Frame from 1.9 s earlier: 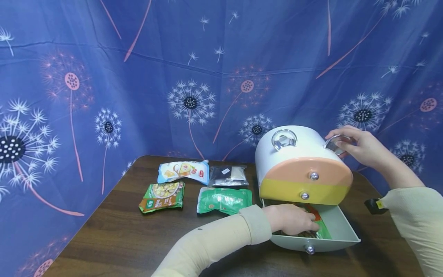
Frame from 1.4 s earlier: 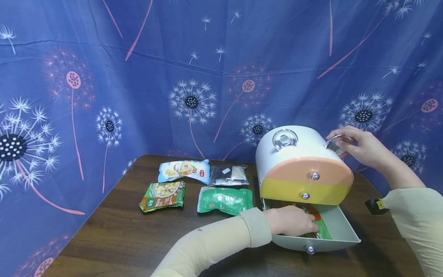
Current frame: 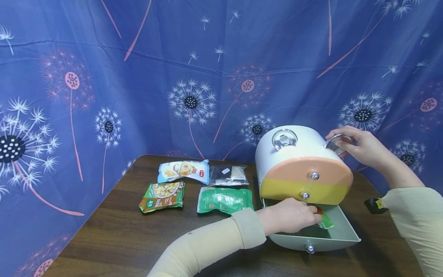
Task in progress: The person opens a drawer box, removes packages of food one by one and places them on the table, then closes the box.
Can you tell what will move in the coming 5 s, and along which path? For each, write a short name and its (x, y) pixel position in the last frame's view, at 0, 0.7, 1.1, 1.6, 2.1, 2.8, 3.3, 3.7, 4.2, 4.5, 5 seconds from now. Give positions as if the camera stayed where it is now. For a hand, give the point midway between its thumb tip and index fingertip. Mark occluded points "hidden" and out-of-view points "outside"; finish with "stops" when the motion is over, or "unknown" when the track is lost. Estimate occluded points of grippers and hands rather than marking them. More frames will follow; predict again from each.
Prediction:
green and red food packet: (322, 219) (330, 222) (333, 219) (340, 214) (336, 212) (311, 201) (281, 197) (267, 201) (253, 203) (247, 206) (240, 219)
left hand: (320, 225) (329, 221) (331, 218) (334, 214) (331, 209) (306, 197) (279, 194) (264, 196) (250, 201) (246, 205) (237, 216)

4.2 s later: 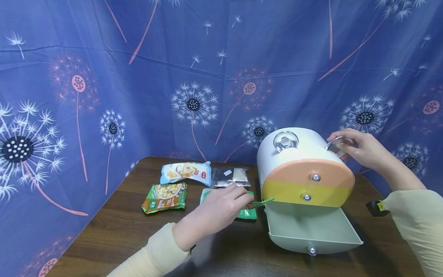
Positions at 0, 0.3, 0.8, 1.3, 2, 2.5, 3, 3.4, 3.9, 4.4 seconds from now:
green and red food packet: (254, 205) (248, 207) (242, 219) (242, 228) (235, 234) (232, 238) (231, 238) (231, 238) (233, 238) (225, 226)
left hand: (251, 202) (248, 206) (238, 217) (238, 231) (237, 251) (233, 259) (235, 263) (232, 265) (236, 257) (247, 253)

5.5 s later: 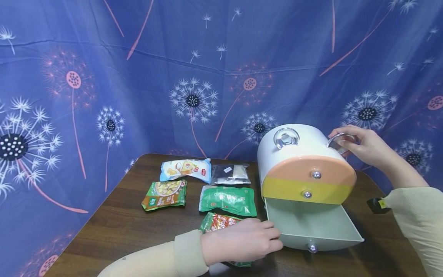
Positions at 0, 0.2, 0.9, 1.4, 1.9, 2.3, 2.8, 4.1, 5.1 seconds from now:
pale green drawer with silver knob: (312, 229) (312, 229) (312, 229) (312, 229) (312, 229) (312, 229) (312, 225) (310, 220) (308, 213)
left hand: (276, 249) (283, 248) (314, 252) (327, 259) (329, 266) (327, 260) (328, 261) (325, 251) (320, 236)

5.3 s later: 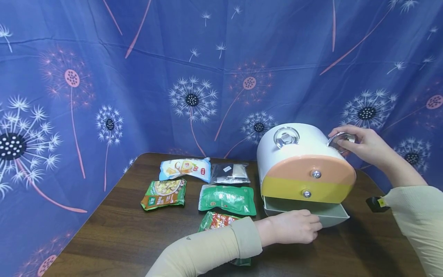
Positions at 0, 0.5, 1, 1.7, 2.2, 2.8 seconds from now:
left hand: (318, 234) (316, 226) (316, 225) (315, 222) stops

